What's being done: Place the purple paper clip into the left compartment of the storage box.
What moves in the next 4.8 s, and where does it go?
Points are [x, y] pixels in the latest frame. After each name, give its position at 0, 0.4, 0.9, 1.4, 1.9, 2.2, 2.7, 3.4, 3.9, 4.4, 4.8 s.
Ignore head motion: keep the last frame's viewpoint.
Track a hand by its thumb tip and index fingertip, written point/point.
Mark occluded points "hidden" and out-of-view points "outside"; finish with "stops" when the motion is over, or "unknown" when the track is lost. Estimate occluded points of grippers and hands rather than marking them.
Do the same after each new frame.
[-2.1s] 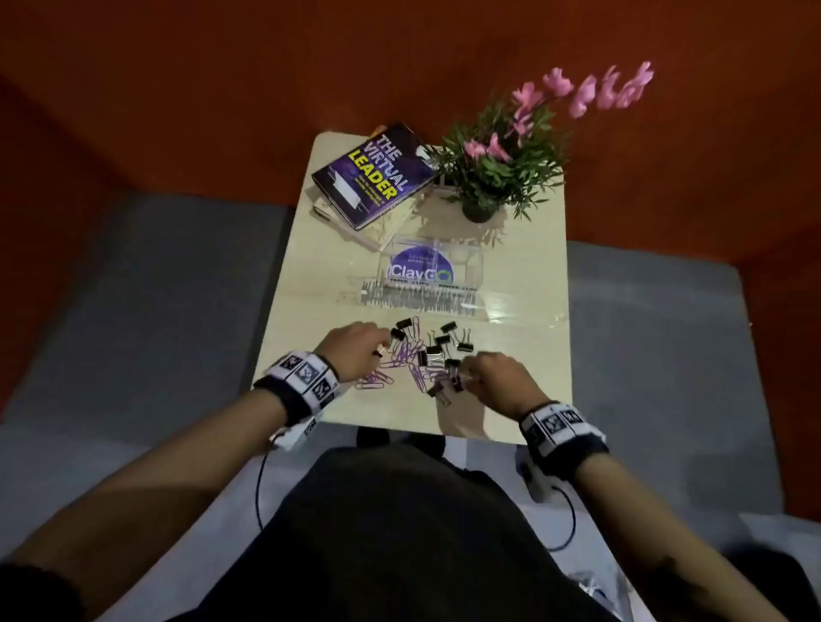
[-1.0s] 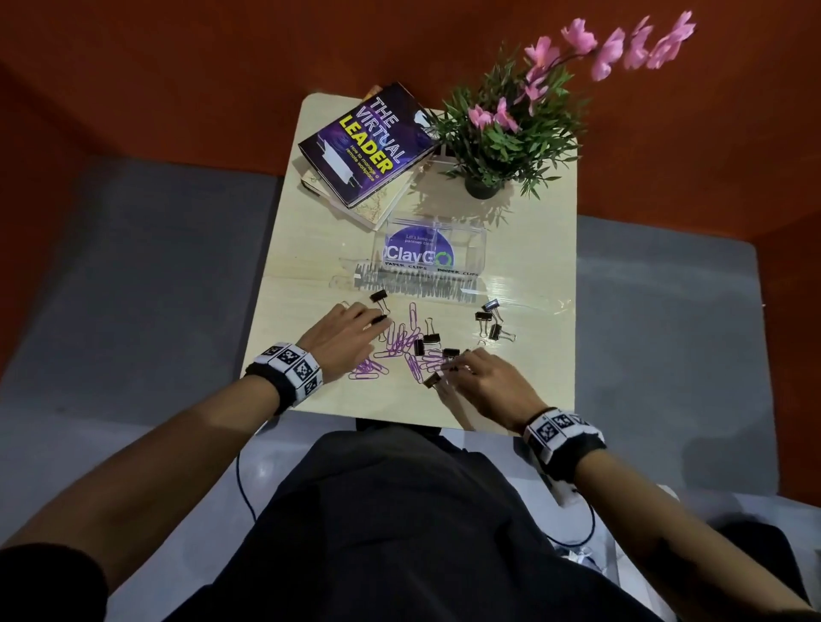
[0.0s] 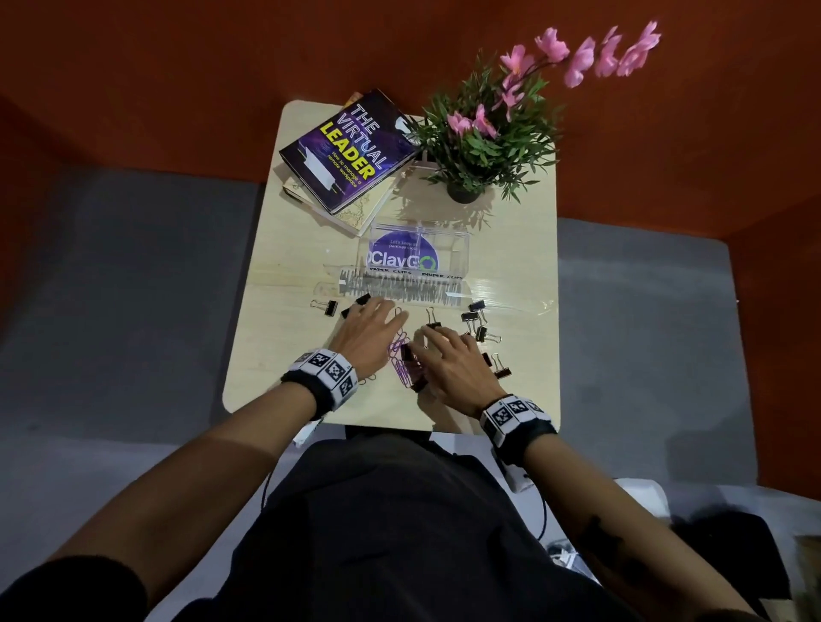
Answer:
bunch of purple paper clips: [400, 359] [402, 352] [412, 357] [380, 345] [382, 346] [386, 346] [390, 341] [399, 337] [401, 274] [391, 247] [388, 255]
bunch of black binder clips: [477, 323] [459, 316] [467, 326] stops
left hand: [378, 342]/[406, 309] [358, 360]/[397, 326] [380, 368]/[424, 349] [292, 417]/[320, 387] [341, 393]/[355, 364] [379, 380]/[379, 343] [372, 370]/[374, 325] [377, 350]/[381, 345] [378, 272]/[382, 271] [364, 264]/[373, 258] [348, 366]/[353, 355]
right hand: [433, 382]/[416, 348] [462, 365]/[458, 333] [452, 419]/[442, 394] [420, 402]/[408, 380] [433, 377]/[424, 357] [391, 382]/[413, 333] [402, 373]/[415, 325] [408, 349]/[416, 342] [429, 298]/[430, 297] [402, 244]/[403, 240] [440, 337]/[436, 333]

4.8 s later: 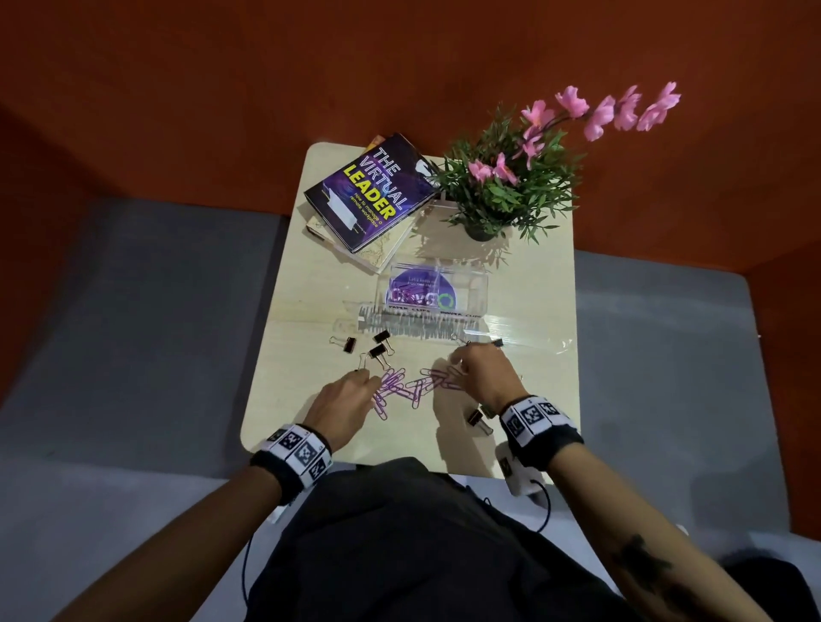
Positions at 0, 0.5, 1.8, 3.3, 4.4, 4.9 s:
small bunch of purple paper clips: [405, 387] [413, 384] [409, 379] [415, 374] [418, 378] [420, 364]
left hand: [366, 404]/[372, 394] [394, 404]/[398, 368] [401, 355]/[406, 351] [417, 395]/[395, 370] [397, 388]/[398, 379] [399, 360]/[401, 367]
right hand: [459, 376]/[454, 372] [442, 387]/[444, 365] [444, 365]/[448, 375] [430, 384]/[432, 367] [437, 383]/[438, 379] [446, 365]/[452, 377]

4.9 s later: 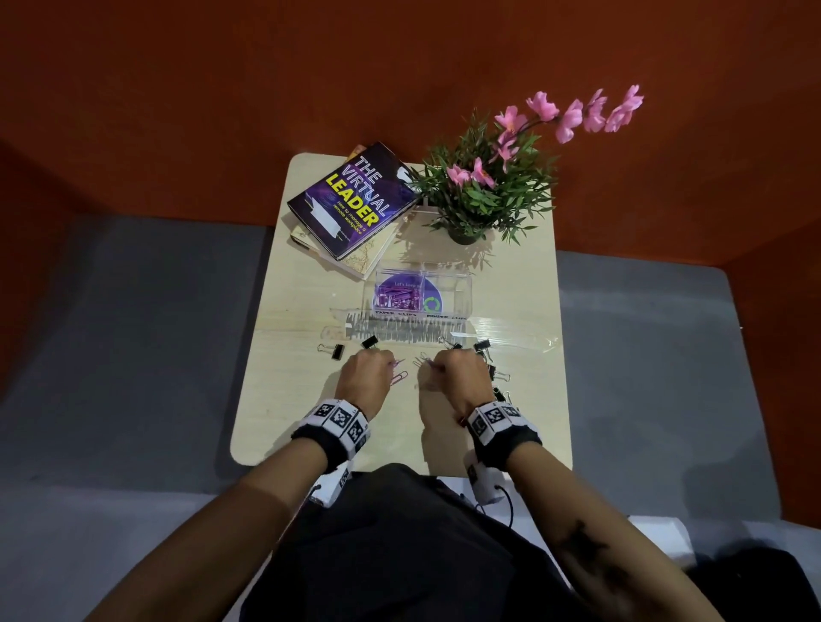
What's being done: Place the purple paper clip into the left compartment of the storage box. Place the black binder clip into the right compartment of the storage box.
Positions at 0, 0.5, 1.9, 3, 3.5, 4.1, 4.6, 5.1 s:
small bunch of purple paper clips: [408, 368] [412, 288] hidden hidden hidden hidden hidden hidden
purple paper clip: hidden [426, 401] hidden [410, 388] hidden hidden hidden hidden
bunch of black binder clips: [491, 372] [491, 372] [491, 372] [491, 372] [491, 372] [491, 372] [491, 372] [477, 384]
left hand: [387, 365]/[390, 372] [398, 293]/[397, 290] unknown
right hand: [434, 368]/[441, 380] [434, 300]/[427, 306] unknown

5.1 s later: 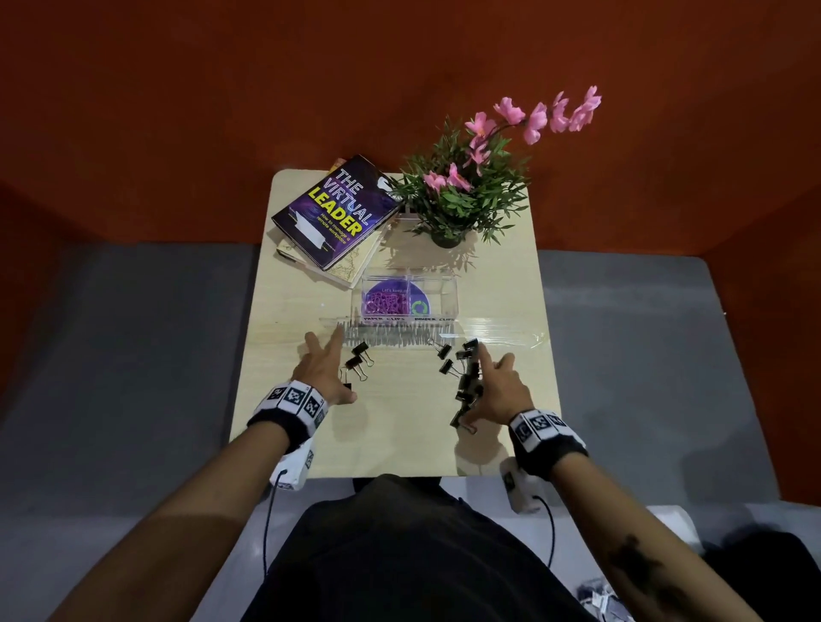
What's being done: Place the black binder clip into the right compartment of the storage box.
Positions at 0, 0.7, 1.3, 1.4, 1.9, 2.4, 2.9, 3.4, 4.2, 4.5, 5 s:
black binder clip: [359, 348] [400, 344] hidden hidden hidden hidden hidden hidden hidden hidden hidden
bunch of black binder clips: [466, 381] [416, 390] [406, 376] [405, 374] [410, 367] [419, 371] [419, 371] [411, 363] [401, 361] [402, 364] [434, 338]
black binder clip: hidden hidden hidden hidden [421, 355] [432, 287] [429, 310] stops
left hand: [353, 402]/[342, 327] [409, 395]/[410, 341] [376, 416]/[400, 345] [380, 406]/[402, 351] [387, 373]/[393, 366] [408, 322]/[408, 319] [426, 295]/[433, 294] [387, 388]/[397, 340] [392, 399]/[396, 341] [395, 393]/[398, 351] [375, 360]/[390, 352]
right hand: [460, 428]/[477, 346] [407, 433]/[429, 386] [415, 407]/[415, 360] [415, 397]/[415, 363] [420, 374]/[421, 370] [442, 298]/[438, 291] [450, 362]/[453, 362] [420, 380]/[417, 340] [411, 384]/[407, 350] [411, 387]/[407, 365] [431, 352]/[432, 334]

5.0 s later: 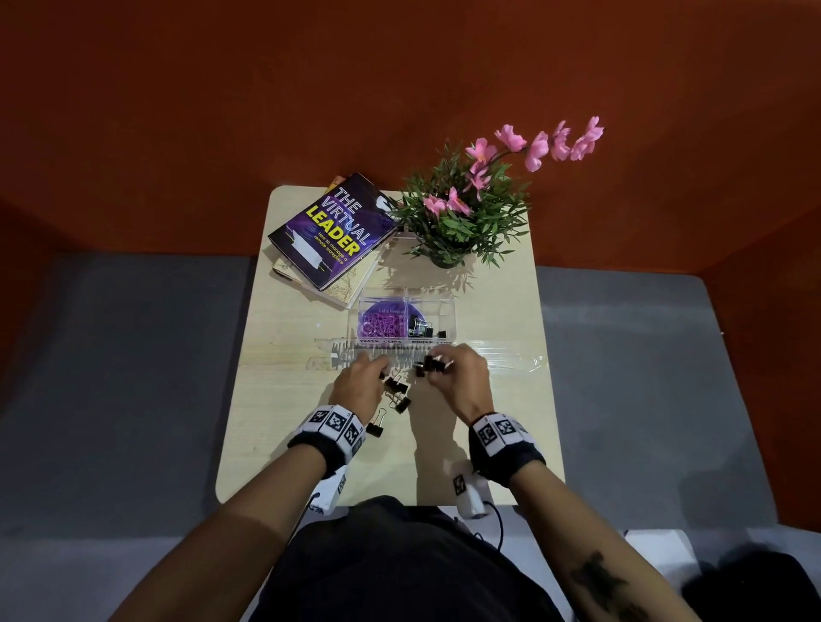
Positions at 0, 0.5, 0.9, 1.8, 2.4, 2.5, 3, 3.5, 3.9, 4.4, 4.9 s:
bunch of black binder clips: [431, 365] [435, 327] stops
black binder clip: hidden hidden hidden hidden [423, 387] [429, 388] [430, 387] [429, 386] [440, 370] [455, 350] hidden
black binder clip: [403, 404] [403, 404] [403, 404] [398, 395] [415, 404] [415, 404] [415, 404] [415, 404] [415, 398] [417, 386] [420, 372]
left hand: [371, 385]/[386, 377] [415, 334]/[419, 330] [401, 349]/[408, 342] [389, 411]/[392, 386] [388, 386]/[393, 382] [394, 382]/[397, 379] [438, 325]/[442, 314] [400, 391]/[386, 363] [412, 407]/[409, 383] [408, 404]/[404, 378] [416, 387]/[412, 378]
right hand: [428, 377]/[429, 359] [448, 332]/[450, 316] [447, 374]/[449, 371] [398, 402]/[403, 391] [427, 399]/[426, 394] [435, 398]/[433, 395] [460, 341]/[459, 340] [435, 371]/[433, 370] [426, 401]/[423, 396] [440, 355]/[443, 351] [494, 431]/[490, 433]

